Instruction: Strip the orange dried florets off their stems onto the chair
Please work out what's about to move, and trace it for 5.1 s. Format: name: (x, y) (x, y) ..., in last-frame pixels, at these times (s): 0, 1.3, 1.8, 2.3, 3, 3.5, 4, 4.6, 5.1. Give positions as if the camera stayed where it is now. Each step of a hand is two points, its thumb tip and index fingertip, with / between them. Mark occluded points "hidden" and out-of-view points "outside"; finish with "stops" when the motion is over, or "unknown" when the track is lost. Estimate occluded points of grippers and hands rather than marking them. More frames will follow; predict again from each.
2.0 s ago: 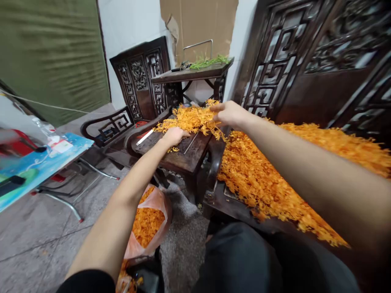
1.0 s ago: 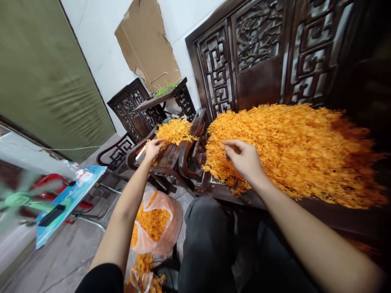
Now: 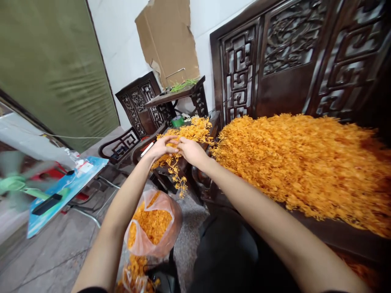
left hand: (177, 152)/(179, 137) (179, 153)/(174, 141) (178, 131)/(177, 130) (228, 134)/(236, 141) (235, 139)/(235, 145) (233, 145)/(236, 155) (240, 146)/(240, 158) (238, 143)/(238, 141) (236, 133)/(232, 140)
right hand: (178, 150)/(175, 149) (302, 143)/(311, 138) (208, 141)/(213, 141) unknown

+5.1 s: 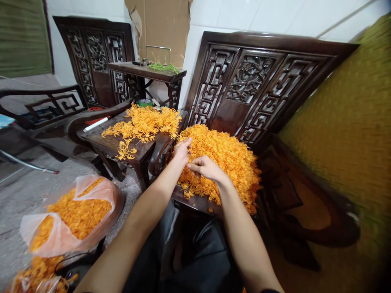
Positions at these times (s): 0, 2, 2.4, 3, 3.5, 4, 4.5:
tangled bunch of orange floret sprigs: (147, 125) (178, 125) (179, 125) (149, 122) (150, 125) (153, 128) (156, 128)
orange floret sprig with long stem: hidden hidden hidden hidden (184, 133) (186, 139) (194, 146)
right hand: (188, 164)/(194, 171) (176, 137)/(179, 136) (191, 137)/(190, 140) (191, 150)/(191, 148) (186, 133)/(189, 129) (191, 138)/(190, 133) (198, 145)/(202, 134)

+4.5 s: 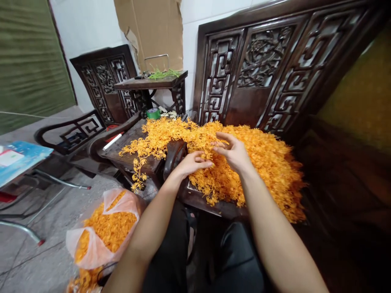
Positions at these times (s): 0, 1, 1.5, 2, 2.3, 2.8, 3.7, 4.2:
orange floret sprig with long stem: (209, 148) (208, 146) (204, 149) (206, 149) (207, 152) (207, 161) (248, 148) (208, 154)
left hand: (212, 163)/(207, 154) (209, 159)/(209, 147) (203, 150)/(206, 150) (200, 139)/(204, 142) (211, 148)/(202, 144) (212, 154)/(205, 151) (207, 154)/(201, 151) (214, 155)/(202, 146)
right hand: (213, 147)/(216, 134) (206, 151)/(208, 140) (206, 150)/(203, 143) (211, 146)/(218, 142) (206, 155)/(208, 147) (208, 155)/(208, 152) (276, 136)/(266, 139) (212, 153)/(209, 148)

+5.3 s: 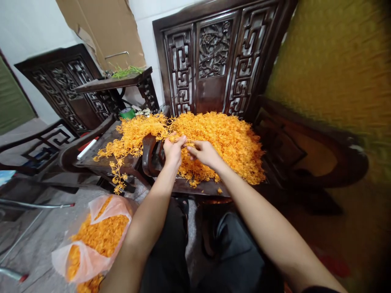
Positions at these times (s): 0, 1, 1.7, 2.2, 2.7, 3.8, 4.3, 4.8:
orange floret sprig with long stem: (187, 146) (181, 144) (178, 144) (170, 143) (191, 142) (174, 138) (155, 133) (255, 206)
left hand: (186, 136)/(175, 132) (184, 137)/(181, 139) (183, 151)/(175, 143) (168, 134)/(169, 138) (169, 134)/(173, 135) (170, 132)/(170, 135) unknown
right hand: (184, 147)/(185, 147) (183, 145)/(182, 145) (181, 142)/(178, 137) (171, 144)/(169, 145) (202, 141)/(199, 133) (177, 140)/(175, 142) (163, 135)/(165, 144) (236, 165)/(234, 167)

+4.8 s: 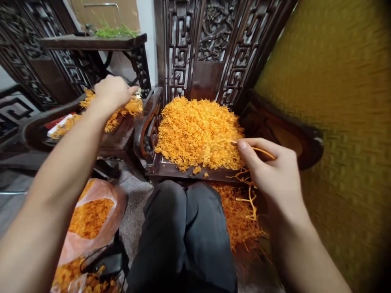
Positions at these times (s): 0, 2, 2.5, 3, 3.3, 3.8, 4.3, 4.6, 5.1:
small orange floret sprig: hidden hidden (208, 145) (210, 144) (221, 145) (208, 149) (201, 152) (199, 156) (197, 152)

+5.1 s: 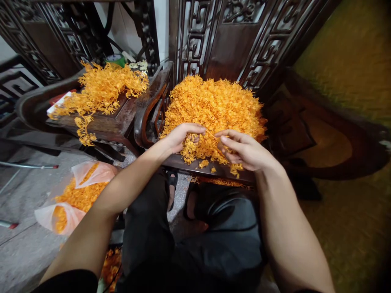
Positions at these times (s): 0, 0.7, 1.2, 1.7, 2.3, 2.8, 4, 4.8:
small orange floret sprig: (206, 146) (208, 149) (219, 148) (245, 150) (228, 150) (218, 142) (221, 151) (232, 148)
left hand: (208, 131)/(206, 137) (214, 151)/(213, 140) (216, 129)/(210, 129) (190, 117)/(193, 114) (193, 120)/(194, 120) (211, 131)/(212, 119) (188, 130)/(193, 109) (189, 129)/(184, 124)
right hand: (223, 138)/(218, 137) (207, 143)/(207, 144) (223, 139)/(239, 149) (253, 136)/(259, 145) (234, 128)/(241, 140) (224, 125)/(230, 137) (222, 132)/(225, 138) (247, 122)/(246, 130)

